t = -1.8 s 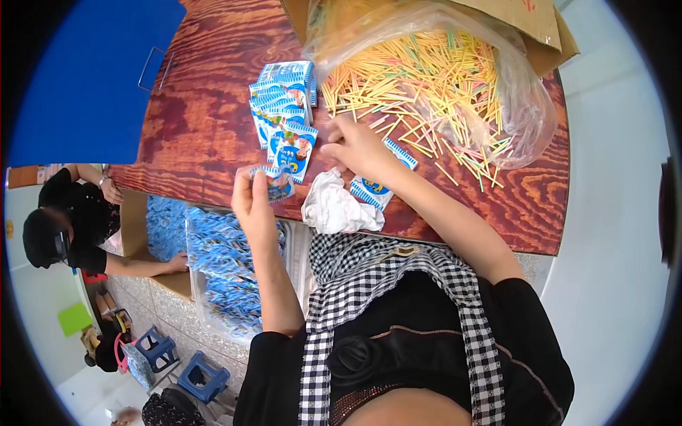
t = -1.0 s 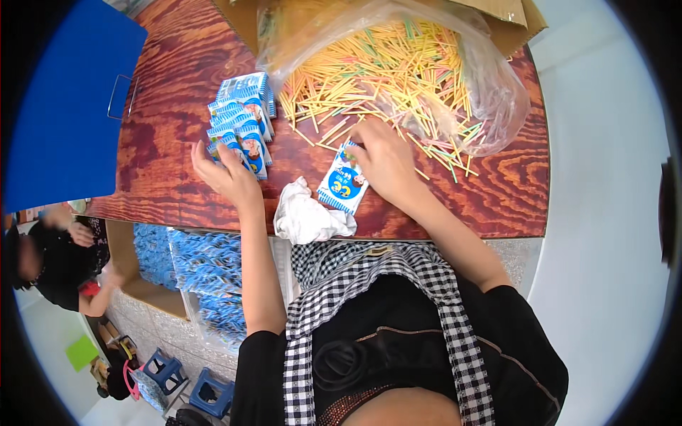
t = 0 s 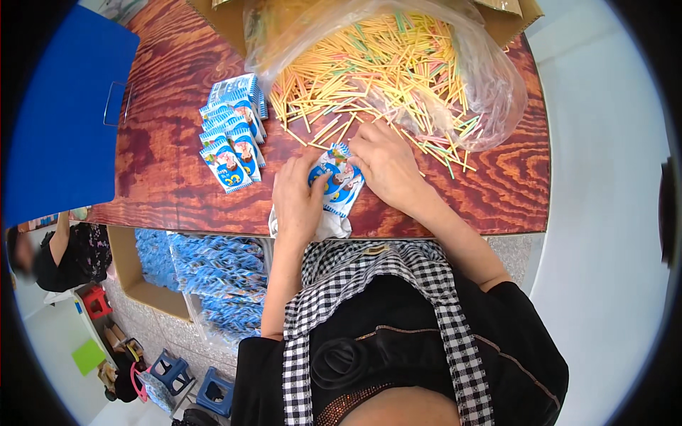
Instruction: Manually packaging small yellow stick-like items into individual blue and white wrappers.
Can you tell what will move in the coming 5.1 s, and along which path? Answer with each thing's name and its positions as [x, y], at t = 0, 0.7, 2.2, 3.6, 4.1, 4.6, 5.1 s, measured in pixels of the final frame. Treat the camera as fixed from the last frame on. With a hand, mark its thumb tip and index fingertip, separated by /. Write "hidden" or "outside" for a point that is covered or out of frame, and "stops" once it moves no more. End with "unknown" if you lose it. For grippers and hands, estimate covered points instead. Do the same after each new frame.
blue and white wrapper: [330, 174] [316, 170] [343, 92] [411, 192] [333, 153] [324, 154] [322, 158]
bunch of yellow sticks: hidden hidden [401, 119] hidden [397, 155] [401, 167] [400, 173]
left hand: [322, 172]/[318, 167] [301, 172]/[302, 164] [354, 97]/[370, 88] [396, 189]/[395, 181] [327, 159]/[329, 155] [317, 162]/[322, 156] [314, 166]/[320, 160]
right hand: [355, 156]/[360, 150] [315, 68]/[313, 59] [394, 104]/[387, 113] [375, 174]/[369, 159] [383, 158]/[381, 162] [381, 171]/[381, 174] [380, 177]/[377, 178]

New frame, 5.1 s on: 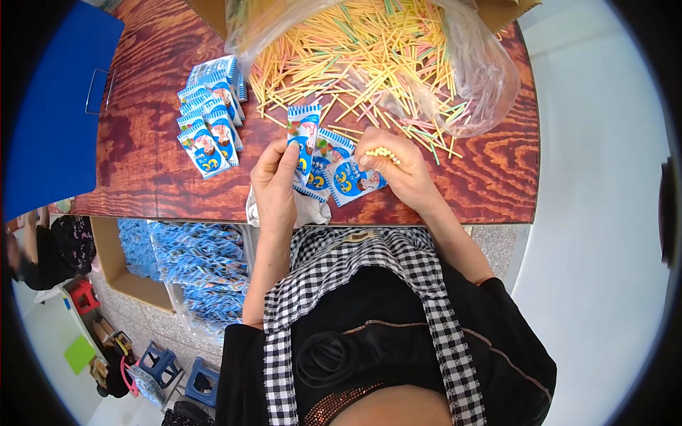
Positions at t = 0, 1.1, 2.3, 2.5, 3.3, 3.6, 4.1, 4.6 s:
blue and white wrapper: [303, 141] hidden [376, 144] [358, 148] [362, 163] [364, 165] [333, 156] [305, 160]
bunch of yellow sticks: [383, 155] [405, 95] [419, 99] [422, 100] [400, 126] [401, 125] hidden hidden
right hand: [361, 160]/[358, 160] [399, 95]/[397, 94] [379, 125]/[364, 115] [417, 83]/[404, 88] [413, 104]/[385, 102] [408, 112]/[383, 112] [331, 132]/[318, 107] [321, 148]/[295, 130]

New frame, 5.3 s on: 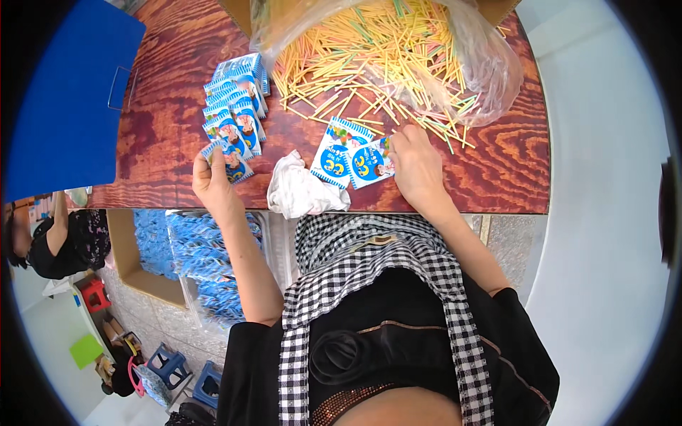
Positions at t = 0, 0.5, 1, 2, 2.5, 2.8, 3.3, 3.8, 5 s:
blue and white wrapper: [229, 162] [235, 140] [232, 145] stops
blue and white wrapper: [371, 163] [377, 158] [385, 167] [346, 138] [343, 149] [338, 143] [339, 143] [338, 138] [354, 96]
left hand: [218, 149]/[221, 144] [229, 131]/[208, 127] [371, 170]/[368, 171] [348, 144]/[351, 144] [345, 150]/[348, 149] [344, 148]/[349, 148] [358, 157]/[362, 154] [354, 150]/[360, 149] [350, 105]/[369, 95]
right hand: [393, 154]/[398, 143] [400, 153]/[405, 143] [394, 154]/[401, 152] [435, 62]/[433, 59] [451, 63]/[440, 49] [451, 51]/[444, 37] [444, 31]/[440, 22] [432, 36]/[422, 23] [391, 95]/[382, 95]

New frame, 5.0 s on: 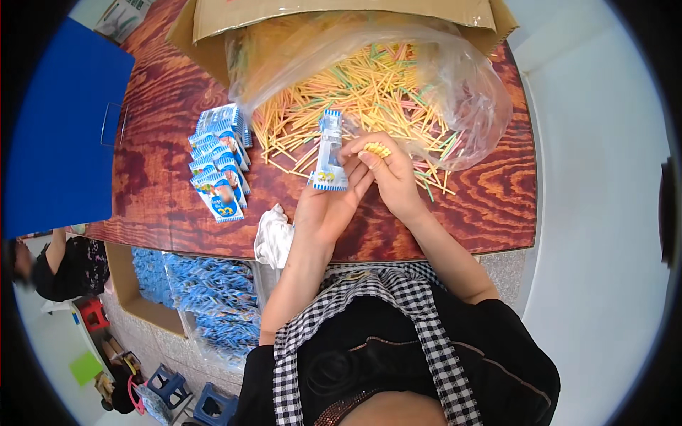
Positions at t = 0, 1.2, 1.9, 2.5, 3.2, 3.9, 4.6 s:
blue and white wrapper: [329, 152] [326, 201] [317, 205] [303, 186] [304, 191] [320, 200] [350, 203]
bunch of yellow sticks: [376, 150] [377, 179] [379, 185] [379, 189] [380, 192] [383, 185] [372, 163]
left hand: [327, 160]/[346, 148] [314, 214]/[312, 208] [305, 200]/[307, 201] [293, 198]/[299, 193] [292, 198]/[295, 193] [304, 204]/[308, 198] [335, 206]/[337, 196]
right hand: [365, 151]/[356, 151] [363, 181]/[356, 177] [364, 187]/[356, 185] [365, 190]/[357, 190] [364, 192]/[356, 192] [369, 186]/[360, 186] [369, 161]/[352, 167]

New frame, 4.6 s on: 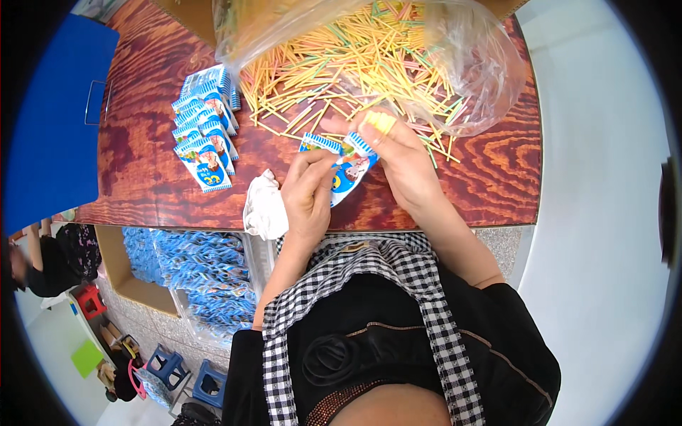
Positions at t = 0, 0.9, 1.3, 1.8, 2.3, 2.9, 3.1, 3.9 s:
blue and white wrapper: [350, 167] [330, 164] [311, 178] [208, 165] [203, 178] stops
blue and white wrapper: [318, 148] [318, 148] [318, 148] [318, 148] [318, 148] [318, 168] [317, 165] [288, 148]
bunch of yellow sticks: hidden hidden hidden hidden hidden hidden [354, 27] [387, 72]
left hand: [334, 171]/[336, 160] [323, 175]/[316, 164] [303, 171]/[307, 164] [190, 156]/[189, 150] [296, 168]/[283, 164] [305, 172]/[296, 174] [296, 168]/[295, 164] [272, 148]/[273, 150]
right hand: [374, 121]/[355, 127] [356, 149]/[355, 144] [340, 169]/[338, 165] [390, 82]/[393, 78] [330, 45]/[339, 37] [346, 30]/[352, 28] [367, 32]/[367, 28] [374, 75]/[369, 68]

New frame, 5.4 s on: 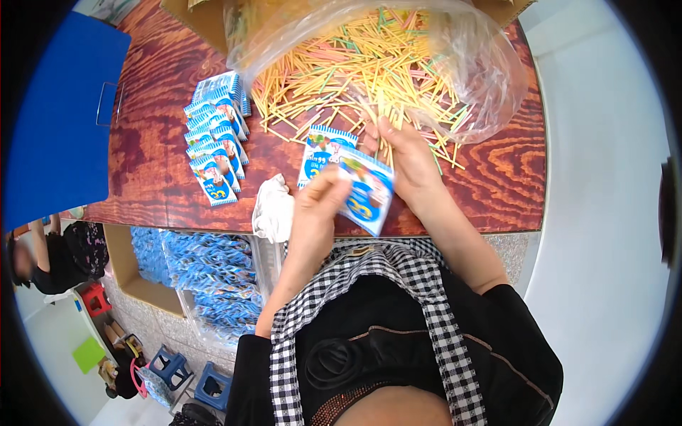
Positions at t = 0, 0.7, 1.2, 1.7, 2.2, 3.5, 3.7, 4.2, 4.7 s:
blue and white wrapper: [363, 191] [346, 197] [340, 192] [341, 175] [328, 162] [348, 184] [306, 174] [314, 183] [295, 175]
bunch of yellow sticks: [387, 126] [383, 140] [374, 160] [373, 183] [395, 127] [387, 149] [387, 156] [384, 163] [388, 163]
left hand: [346, 180]/[354, 174] [338, 184]/[359, 176] [334, 187]/[353, 182] [326, 174]/[334, 166] [326, 155]/[343, 146] [329, 177]/[344, 176] [290, 172]/[300, 169] [302, 180]/[303, 177] [287, 178]/[295, 174]
right hand: [381, 120]/[367, 115] [374, 143]/[370, 137] [366, 162]/[358, 163] [359, 193]/[349, 192] [378, 130]/[374, 129] [370, 148]/[362, 147] [367, 155]/[357, 155] [363, 164]/[354, 164] [369, 164]/[359, 163]

